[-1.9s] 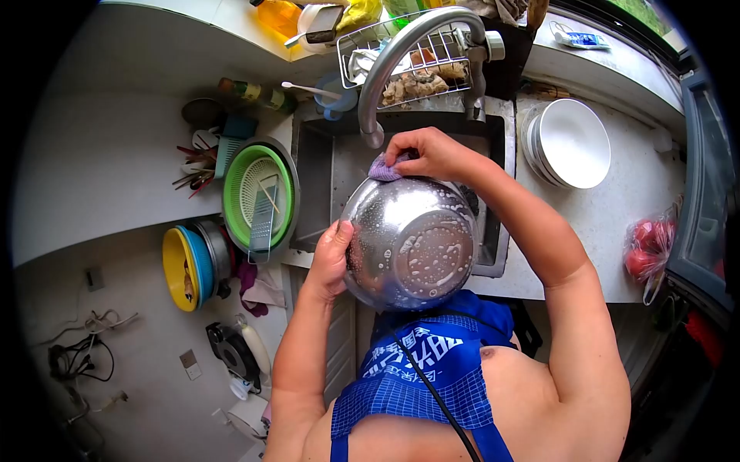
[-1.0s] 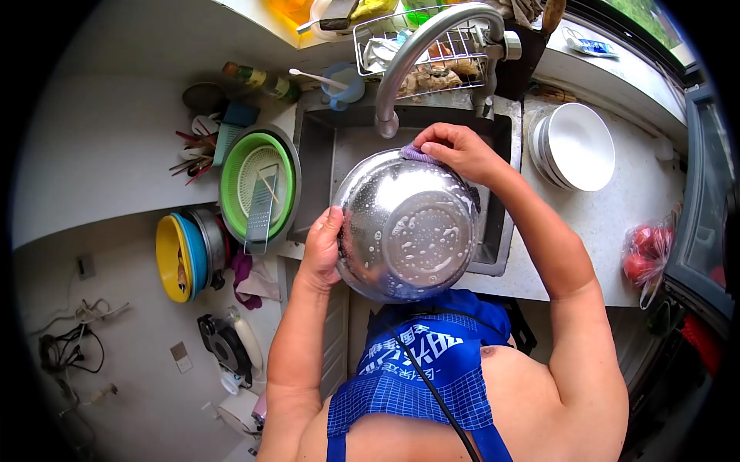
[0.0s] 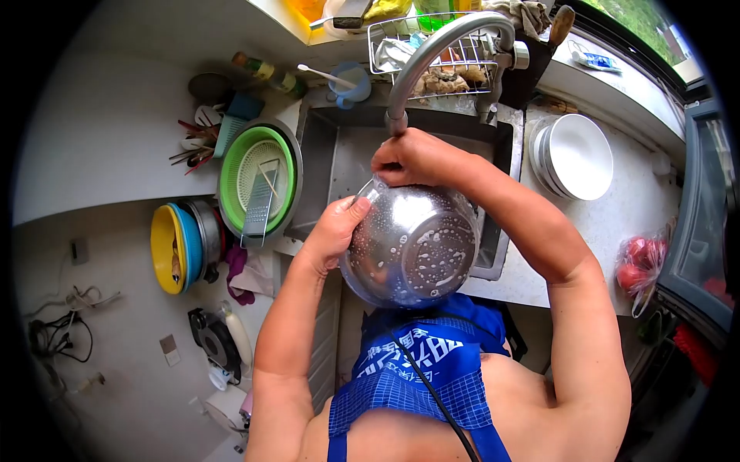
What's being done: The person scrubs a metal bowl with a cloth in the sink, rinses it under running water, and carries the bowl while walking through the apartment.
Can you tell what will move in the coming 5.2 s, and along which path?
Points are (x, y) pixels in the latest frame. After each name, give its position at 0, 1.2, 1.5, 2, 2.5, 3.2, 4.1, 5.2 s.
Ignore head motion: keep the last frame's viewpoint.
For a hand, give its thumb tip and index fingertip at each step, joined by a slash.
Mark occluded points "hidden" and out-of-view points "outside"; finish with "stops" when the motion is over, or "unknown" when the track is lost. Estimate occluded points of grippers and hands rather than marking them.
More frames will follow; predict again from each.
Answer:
stainless steel bowl: (409, 240) (396, 233) (402, 236) (393, 233) (398, 235) (410, 233) (410, 235) (410, 229)
purple dishcloth: (383, 179) (438, 174) (403, 168) (421, 170) (421, 172) (409, 169) (411, 167) (437, 167)
left hand: (366, 195)/(380, 207) (335, 197)/(351, 209) (345, 195)/(358, 209) (339, 190)/(353, 205) (359, 185)/(369, 200) (375, 185)/(386, 198) (358, 191)/(369, 206) (351, 194)/(368, 200)
right hand: (390, 175)/(384, 170) (438, 170)/(433, 164) (416, 163)/(408, 156) (428, 166)/(422, 160) (425, 168)/(421, 164) (414, 163)/(408, 158) (420, 163)/(417, 158) (444, 163)/(439, 158)

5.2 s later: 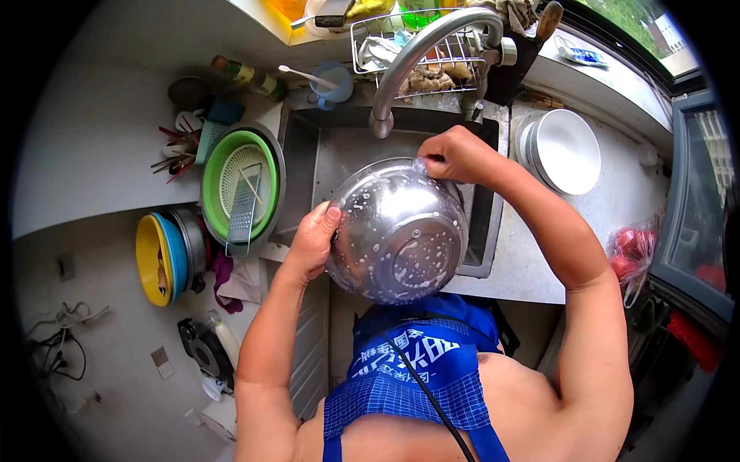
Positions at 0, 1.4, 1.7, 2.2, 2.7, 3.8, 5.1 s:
purple dishcloth: (422, 166) (418, 174) (440, 176) (434, 175) (432, 160) (380, 178) (409, 168)
left hand: (335, 198)/(352, 203) (348, 198)/(359, 209) (333, 189)/(346, 201) (343, 190)/(356, 201) (333, 192)/(348, 202) (372, 186)/(375, 202) (363, 193)/(368, 208)
right hand: (429, 162)/(424, 158) (425, 168)/(422, 163) (445, 172)/(444, 168) (442, 173)/(440, 169) (440, 151)/(431, 147) (394, 172)/(398, 167) (408, 168)/(401, 162)

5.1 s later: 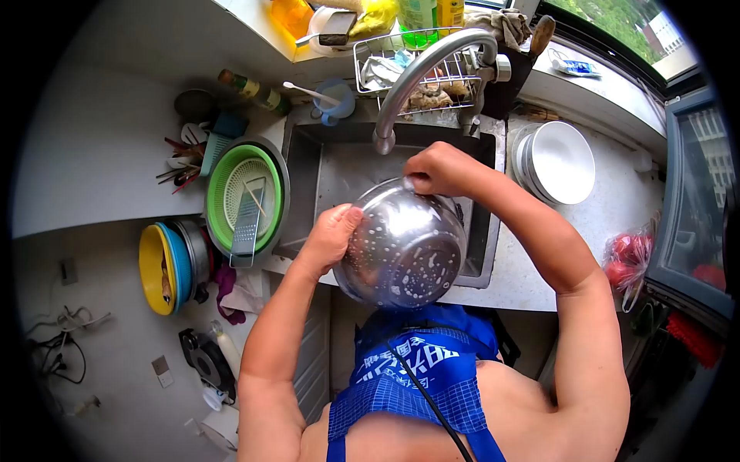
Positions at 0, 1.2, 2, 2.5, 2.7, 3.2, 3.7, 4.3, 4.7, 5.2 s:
stainless steel bowl: (400, 243) (392, 243) (397, 231) (399, 240) (399, 239) (409, 242) (408, 242) (396, 209) (406, 193) (367, 201)
purple dishcloth: (409, 182) (417, 185) (419, 170) (409, 176) (412, 177) (401, 182) (401, 181) (464, 136) (460, 152) (380, 171)
left hand: (366, 207)/(371, 221) (366, 198)/(372, 213) (346, 201)/(360, 211) (348, 202)/(358, 215) (366, 202)/(373, 216) (373, 199)/(379, 214) (366, 201)/(374, 217) (364, 184)/(369, 197) (391, 177)/(397, 174) (368, 199)/(369, 185)
right hand: (409, 183)/(402, 177) (418, 177)/(418, 174) (428, 164)/(424, 159) (432, 171)/(426, 168) (408, 177)/(407, 173) (406, 173)/(407, 170) (409, 177)/(404, 173) (468, 131)/(468, 123) (466, 146)/(468, 141) (378, 166)/(378, 162)

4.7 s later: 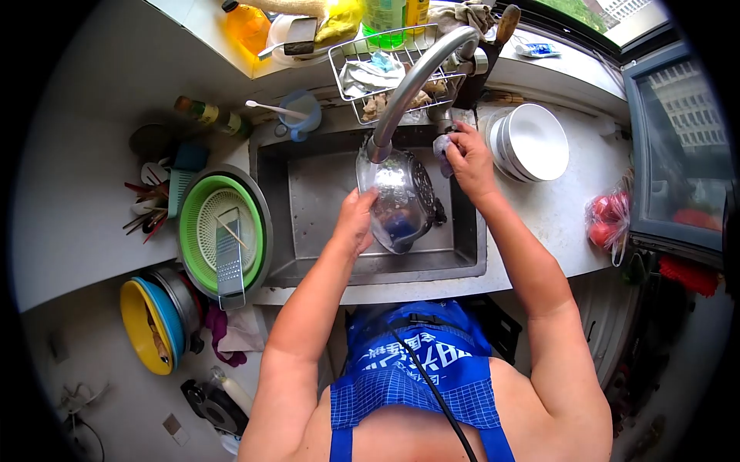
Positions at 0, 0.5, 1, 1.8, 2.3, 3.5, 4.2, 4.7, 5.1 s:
stainless steel bowl: (395, 199) (353, 213) (349, 221) (345, 225) (352, 222) (370, 198) (384, 188) (382, 197) (377, 196)
purple dishcloth: (443, 148) (364, 179) (371, 183) (367, 181) (378, 184) (411, 160) (443, 143) (445, 136) (448, 135)
metal faucet handle: (458, 124) (438, 120) (438, 120) (438, 120) (438, 120) (438, 120) (447, 120) (452, 117) (453, 115)
left hand: (377, 185)/(382, 180) (354, 211)/(352, 196) (349, 216)/(347, 205) (349, 218)/(346, 206) (356, 216)/(352, 204) (370, 193)/(368, 181) (381, 183)/(377, 173) (381, 195)/(376, 182) (380, 198)/(375, 185)
right hand: (449, 142)/(448, 136) (360, 176)/(358, 171) (368, 171)/(363, 179) (357, 168)/(350, 171) (362, 181)/(362, 174) (411, 145)/(408, 144) (448, 121)/(439, 130) (452, 115)/(442, 125) (450, 113)/(449, 126)

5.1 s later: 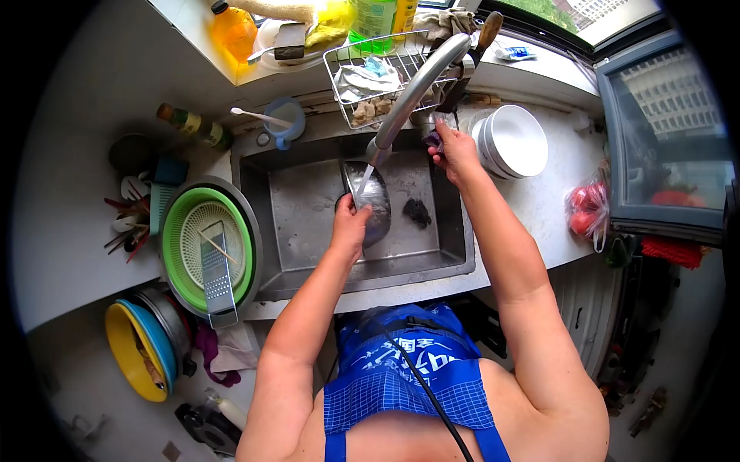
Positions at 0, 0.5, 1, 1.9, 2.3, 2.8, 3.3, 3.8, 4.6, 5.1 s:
stainless steel bowl: (367, 202) (373, 204) (351, 202) (380, 203) (369, 199) (360, 193) (343, 194) (331, 207) (338, 207) (341, 201)
purple dishcloth: (434, 139) (422, 120) (407, 96) (381, 107) stops
left hand: (369, 204)/(364, 191) (372, 213)/(369, 199) (360, 232)/(363, 223) (350, 226)/(332, 216) (350, 216)/(347, 215) (335, 219)/(335, 219) (320, 219)/(308, 219) (313, 212)/(299, 216) (315, 246)/(301, 229) (312, 243)/(295, 216)
right hand: (436, 117)/(435, 130) (403, 95)/(409, 85) (396, 98)/(399, 83) (420, 222)/(424, 189) (408, 216)/(410, 181) (402, 208)/(404, 199) (378, 216)/(386, 204) (367, 224)/(371, 208) (386, 194)/(381, 175) (322, 239)/(321, 234)

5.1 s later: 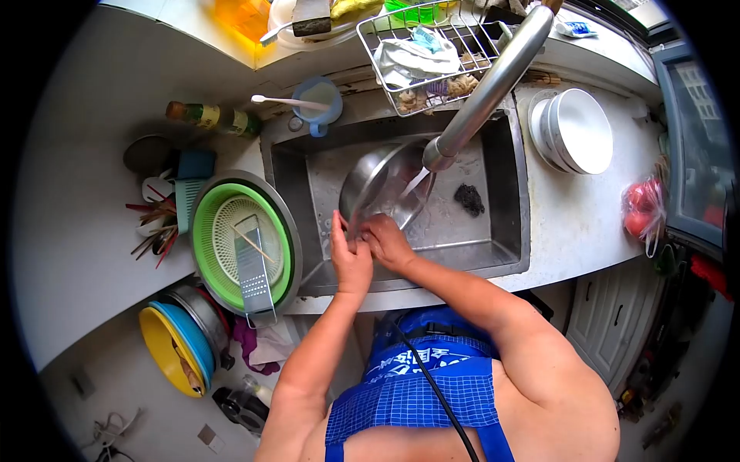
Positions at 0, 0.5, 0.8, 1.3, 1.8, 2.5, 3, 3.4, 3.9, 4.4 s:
stainless steel bowl: (387, 191) (407, 204) (428, 226) (459, 212) (414, 207) (428, 209) (444, 237) (430, 237) (414, 229) (425, 188)
left hand: (356, 237)/(336, 209) (380, 240)/(378, 232) (397, 193)/(384, 177) (428, 220)/(403, 199) (383, 211)/(368, 198) (409, 219)/(396, 209) (433, 190)/(420, 177) (388, 219)/(392, 211) (365, 229)/(368, 221) (381, 207)/(380, 201)
right hand: (366, 233)/(365, 227) (454, 216)/(457, 196) (470, 225)/(473, 200) (500, 203)/(500, 178) (438, 195)/(439, 176) (440, 194)/(447, 169) (473, 187)/(462, 177) (431, 170)/(434, 163) (414, 173)/(417, 170) (481, 184)/(486, 168)

